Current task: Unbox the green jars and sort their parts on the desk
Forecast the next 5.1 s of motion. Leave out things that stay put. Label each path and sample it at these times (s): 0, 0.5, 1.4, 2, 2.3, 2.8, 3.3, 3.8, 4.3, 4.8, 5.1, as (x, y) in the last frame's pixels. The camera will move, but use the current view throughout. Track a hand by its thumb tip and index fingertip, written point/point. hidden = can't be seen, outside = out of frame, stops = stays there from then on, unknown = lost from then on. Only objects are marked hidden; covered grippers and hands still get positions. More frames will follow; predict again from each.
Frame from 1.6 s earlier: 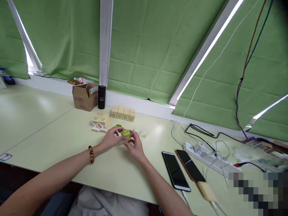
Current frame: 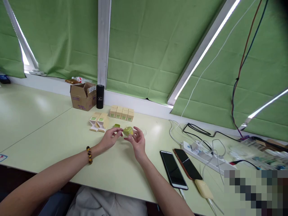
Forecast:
green jar lid: (128, 130) (125, 133) (114, 128) (115, 128) (115, 128) (115, 128) (115, 127) (115, 127) (115, 127) (115, 128) (117, 129)
clear plastic jar body: (128, 134) (128, 136) (133, 135) (132, 133) (135, 131) (153, 125) (148, 134) (146, 134) (146, 132) stops
pale pink ball: hidden (128, 135) (118, 128) (119, 128) (119, 129) (119, 128) (119, 128) (119, 128) (119, 128) (119, 129) (121, 130)
left hand: (122, 131)/(124, 131) (123, 132)/(125, 131) (116, 125)/(114, 127) (117, 126)/(115, 127) (117, 126)/(115, 127) (116, 126)/(115, 127) (116, 125)/(114, 127) (116, 125)/(115, 127) (116, 125)/(115, 127) (117, 126)/(115, 127) (119, 128)/(118, 129)
right hand: (129, 135)/(134, 128) (127, 141)/(130, 131) (131, 139)/(139, 129) (130, 137)/(136, 132) (142, 129)/(135, 134) (151, 128)/(151, 128) (148, 137)/(150, 136) (145, 136)/(143, 134) (143, 132)/(142, 130) (133, 131)/(132, 128) (119, 138)/(123, 129)

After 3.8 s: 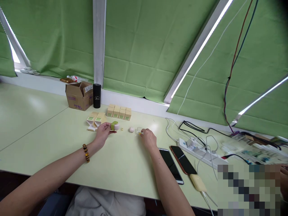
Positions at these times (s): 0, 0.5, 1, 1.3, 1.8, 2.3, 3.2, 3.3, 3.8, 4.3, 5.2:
green jar lid: (112, 127) (113, 126) (113, 127) (115, 128) (119, 134) (122, 133) (126, 132) (124, 132) (121, 128) (123, 131) (123, 131)
pale pink ball: (117, 127) (117, 127) (117, 128) (119, 129) (122, 133) (124, 131) (121, 132) (121, 132) (120, 131) (119, 131) (121, 133)
left hand: (114, 124)/(112, 126) (114, 125)/(112, 126) (115, 125)/(113, 127) (117, 127)/(116, 128) (122, 133)/(123, 133) (120, 130)/(119, 125) (121, 136)/(126, 128) (122, 136)/(125, 128) (122, 132)/(123, 125) (121, 134)/(122, 127) (120, 135)/(123, 131)
right hand: (143, 135)/(141, 133) (141, 131)/(140, 129) (131, 130)/(130, 127) (117, 137)/(121, 128) (119, 138)/(122, 129) (120, 136)/(124, 129) (121, 134)/(123, 130) (121, 135)/(123, 130) (124, 135)/(126, 128) (122, 135)/(124, 128) (123, 133)/(123, 129)

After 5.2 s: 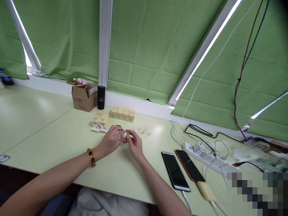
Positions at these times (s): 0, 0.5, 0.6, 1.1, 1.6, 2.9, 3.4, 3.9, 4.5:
green jar lid: (126, 133) hidden hidden hidden hidden (130, 132) (128, 134) (122, 142) (121, 142)
pale pink ball: (124, 135) (126, 136) (126, 137) (125, 137) (124, 136) (116, 124) (119, 121) hidden hidden
left hand: (124, 137)/(127, 133) (123, 138)/(129, 133) (123, 138)/(130, 133) (122, 137)/(129, 133) (122, 136)/(128, 133) (114, 123)/(116, 121) (118, 120)/(119, 117) (130, 126)/(130, 127) (131, 128)/(130, 129)
right hand: (127, 135)/(126, 131) (127, 135)/(124, 130) (127, 135)/(124, 131) (127, 136)/(124, 131) (126, 136)/(124, 129) (130, 135)/(132, 129) (128, 137)/(130, 131) (122, 146)/(122, 139) (122, 146)/(121, 139)

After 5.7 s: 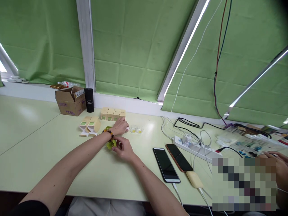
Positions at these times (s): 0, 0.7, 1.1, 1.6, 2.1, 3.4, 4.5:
green jar lid: (112, 144) (112, 144) (117, 137) (115, 140) stops
small yellow-green stem: hidden hidden hidden hidden (119, 138) (111, 136) (110, 137)
left hand: (128, 130)/(127, 130) (123, 121)/(123, 122) (109, 129)/(113, 125) (111, 143)/(120, 133) (114, 141)/(114, 133) (111, 138)/(114, 135) (111, 137)/(112, 140)
right hand: (113, 149)/(111, 140) (114, 148)/(112, 140) (118, 140)/(116, 133) (117, 142)/(118, 134) (114, 144)/(117, 133) (115, 143)/(116, 134) (114, 143)/(114, 135)

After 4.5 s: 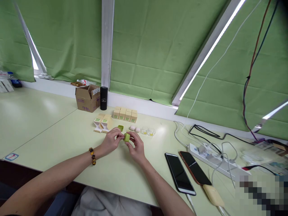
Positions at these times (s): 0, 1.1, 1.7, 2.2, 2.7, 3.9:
green jar lid: (126, 137) (128, 135) (127, 138) (127, 139) (128, 138) (124, 130)
small yellow-green stem: (123, 136) hidden hidden hidden (128, 138) (128, 137)
left hand: (123, 136)/(124, 139) (126, 139)/(128, 130) (127, 140)/(128, 133) (126, 141)/(129, 134) (126, 139)/(129, 133) (123, 134)/(124, 126)
right hand: (127, 141)/(127, 133) (127, 139)/(131, 129) (133, 138)/(128, 136) (132, 137)/(129, 139) (132, 138)/(128, 139) (131, 140)/(127, 141)

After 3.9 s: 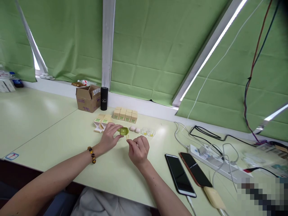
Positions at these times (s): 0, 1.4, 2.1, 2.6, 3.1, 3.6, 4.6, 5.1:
green jar lid: (124, 131) (116, 120) (116, 126) (116, 126) hidden hidden hidden hidden
small yellow-green stem: (128, 137) hidden (126, 129) (126, 129) (125, 129) (125, 129) (125, 129) hidden
left hand: (123, 134)/(124, 126) (116, 123)/(115, 125) (113, 126)/(113, 129) (115, 127)/(115, 127) (118, 128)/(121, 127) (116, 126)/(120, 124) (118, 128)/(119, 127) (126, 130)/(125, 130)
right hand: (131, 141)/(127, 141) (132, 139)/(129, 140) (127, 128)/(125, 129) (129, 131)/(126, 130) (129, 131)/(127, 131) (129, 130)/(127, 131) (119, 146)/(118, 145) (119, 146)/(118, 146)

